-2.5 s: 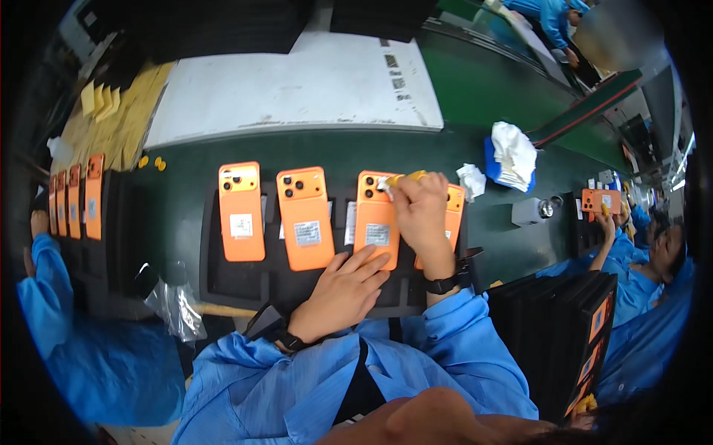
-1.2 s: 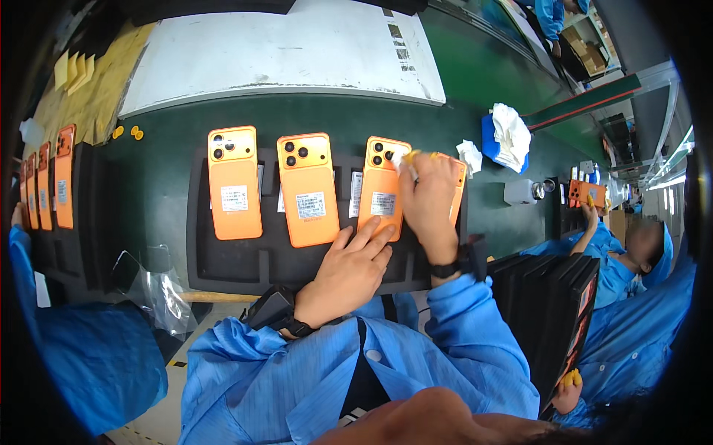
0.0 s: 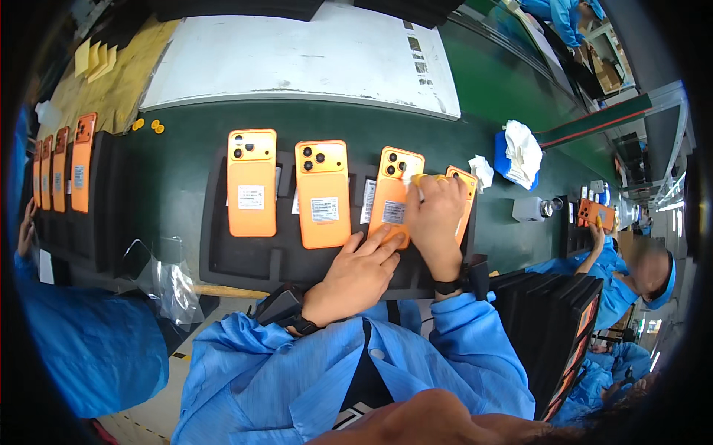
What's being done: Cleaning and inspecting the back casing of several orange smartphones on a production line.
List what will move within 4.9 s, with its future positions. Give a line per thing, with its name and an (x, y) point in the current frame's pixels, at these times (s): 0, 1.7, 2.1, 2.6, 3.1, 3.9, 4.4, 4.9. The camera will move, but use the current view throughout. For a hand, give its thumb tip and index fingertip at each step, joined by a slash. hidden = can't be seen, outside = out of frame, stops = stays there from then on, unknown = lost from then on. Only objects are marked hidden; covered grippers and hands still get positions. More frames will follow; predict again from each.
small white cleaning cloth: (409, 179) (420, 139) (557, 197) (658, 327) (655, 335) (427, 239) (419, 241) (416, 238)
left hand: (387, 274)/(396, 256) (379, 272)/(390, 253) (371, 269)/(379, 253) (370, 263)/(379, 248) unknown
right hand: (415, 181)/(418, 181) (425, 155)/(427, 152) (561, 207)/(562, 182) unknown

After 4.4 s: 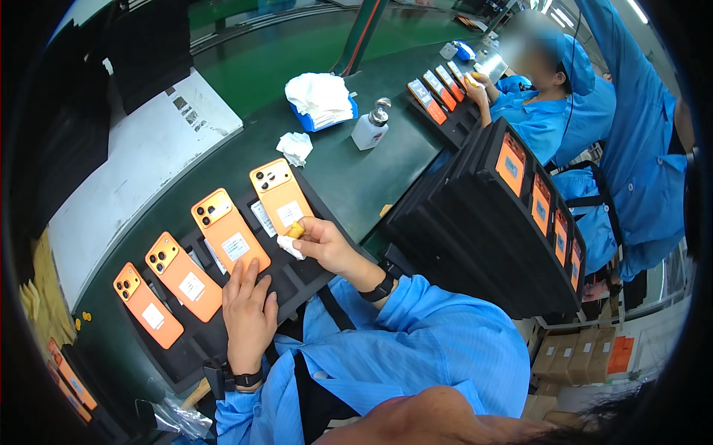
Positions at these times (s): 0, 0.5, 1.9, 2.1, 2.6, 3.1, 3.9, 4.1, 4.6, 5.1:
small white cleaning cloth: (290, 246) (287, 246) (324, 221) (298, 220) (193, 237) (195, 266) (193, 241) (171, 252) (185, 227) (192, 235)
left hand: (270, 296)/(266, 281) (271, 296)/(267, 280) (296, 317)/(282, 296) (286, 315)/(264, 289) (285, 314)/(257, 286) (282, 315)/(256, 287) (284, 315)/(261, 291) (282, 316)/(259, 291) stops
right hand: (292, 244)/(282, 234) (290, 246)/(281, 237) (327, 219)/(320, 209) (302, 220)/(297, 211) (201, 241)/(203, 240) (202, 253)/(197, 255) (203, 247)/(198, 246) (185, 250)/(183, 248) (197, 239)/(198, 236) (201, 235)/(205, 233)

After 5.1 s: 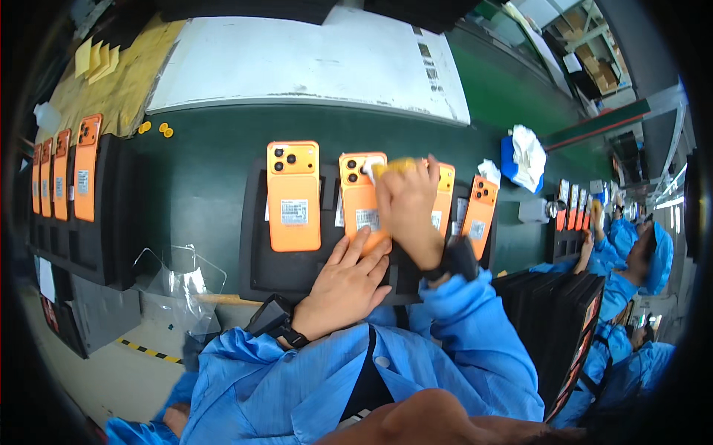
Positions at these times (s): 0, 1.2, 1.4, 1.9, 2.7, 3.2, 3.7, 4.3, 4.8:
small white cleaning cloth: (371, 167) hidden hidden (397, 198) (394, 189) (357, 177) (367, 172) (373, 163) (373, 163)
right hand: (381, 175)/(385, 177) (395, 201)/(398, 198) (397, 199)/(400, 195) (396, 201)/(397, 192) (400, 194)/(401, 189) (368, 181)/(371, 181) (383, 170)/(379, 167) (401, 175)/(412, 154) (524, 200)/(542, 207)

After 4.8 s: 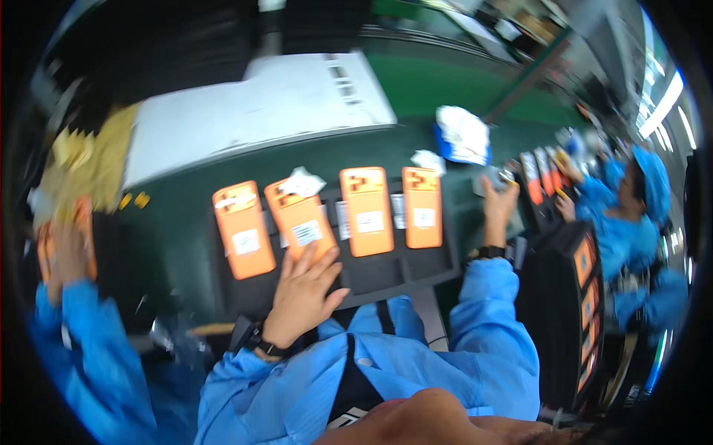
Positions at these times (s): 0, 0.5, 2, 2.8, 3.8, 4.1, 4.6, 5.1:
small white cleaning cloth: (302, 182) (302, 182) (303, 183) (280, 193) (285, 176) (286, 174) (303, 191) (379, 198)
white solvent dispenser bottle with metal cap: (492, 181) (478, 165) (178, 202) stops
left hand: (344, 293)/(336, 268) (358, 287)/(351, 262) (351, 292)/(347, 267) (319, 262)/(304, 228) (337, 282)/(330, 251) (338, 282)/(332, 252) (336, 281)/(332, 250) (268, 282)/(259, 260)
right hand: (484, 178)/(506, 179) (475, 165)/(492, 154) (311, 194)/(320, 168) (297, 198)/(295, 197) (304, 180)/(308, 182) (304, 179)/(310, 182) (315, 188)/(319, 191) (387, 203)/(392, 201)

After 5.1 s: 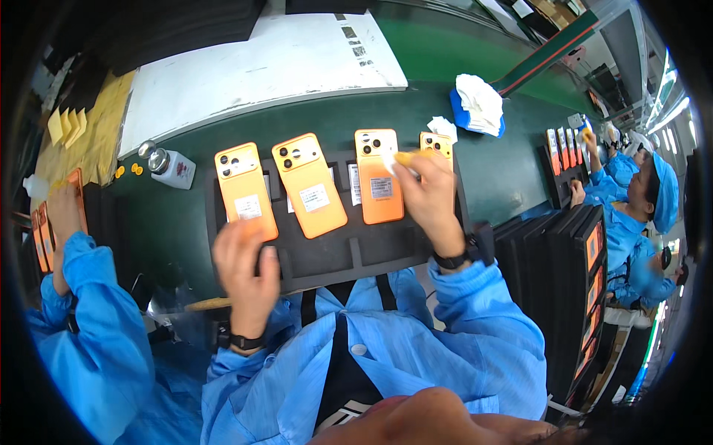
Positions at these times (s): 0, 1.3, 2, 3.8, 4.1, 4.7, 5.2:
small white cleaning cloth: (389, 160) (294, 160) (291, 150) (274, 179) (278, 155) (260, 159) (298, 143)
left hand: (269, 252)/(260, 229) (339, 252)/(330, 226) stops
right hand: (396, 167)/(401, 164) (299, 161)/(302, 161) (299, 149)/(298, 146) (284, 170)/(285, 169) (291, 156)/(290, 155) (271, 165)/(274, 162) (302, 155)/(306, 153)

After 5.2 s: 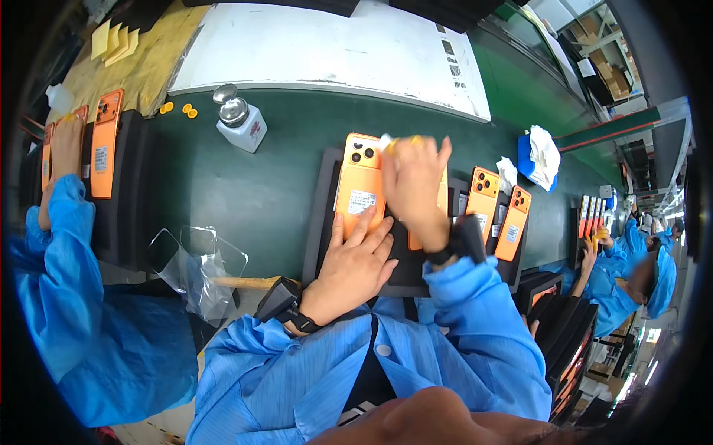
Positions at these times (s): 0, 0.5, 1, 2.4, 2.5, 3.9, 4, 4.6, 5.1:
small white cleaning cloth: (384, 142) (394, 123) (377, 162) (386, 131) (385, 133) (395, 174) (426, 184) (405, 141) (418, 155)
left hand: (391, 263)/(389, 237) (391, 268)/(389, 242) (393, 266)/(389, 238) (388, 265)/(386, 240) (388, 265)/(386, 240) (410, 279)/(418, 252) (410, 278)/(417, 253) (399, 272)/(409, 249) (394, 267)/(407, 245)
right hand: (385, 155)/(389, 155) (404, 129)/(405, 129) (382, 174)/(387, 179) (389, 149)/(393, 148) (390, 148)/(392, 145) (411, 181)/(410, 176) (437, 187)/(436, 185) (409, 157)/(413, 154) (420, 167)/(421, 165)

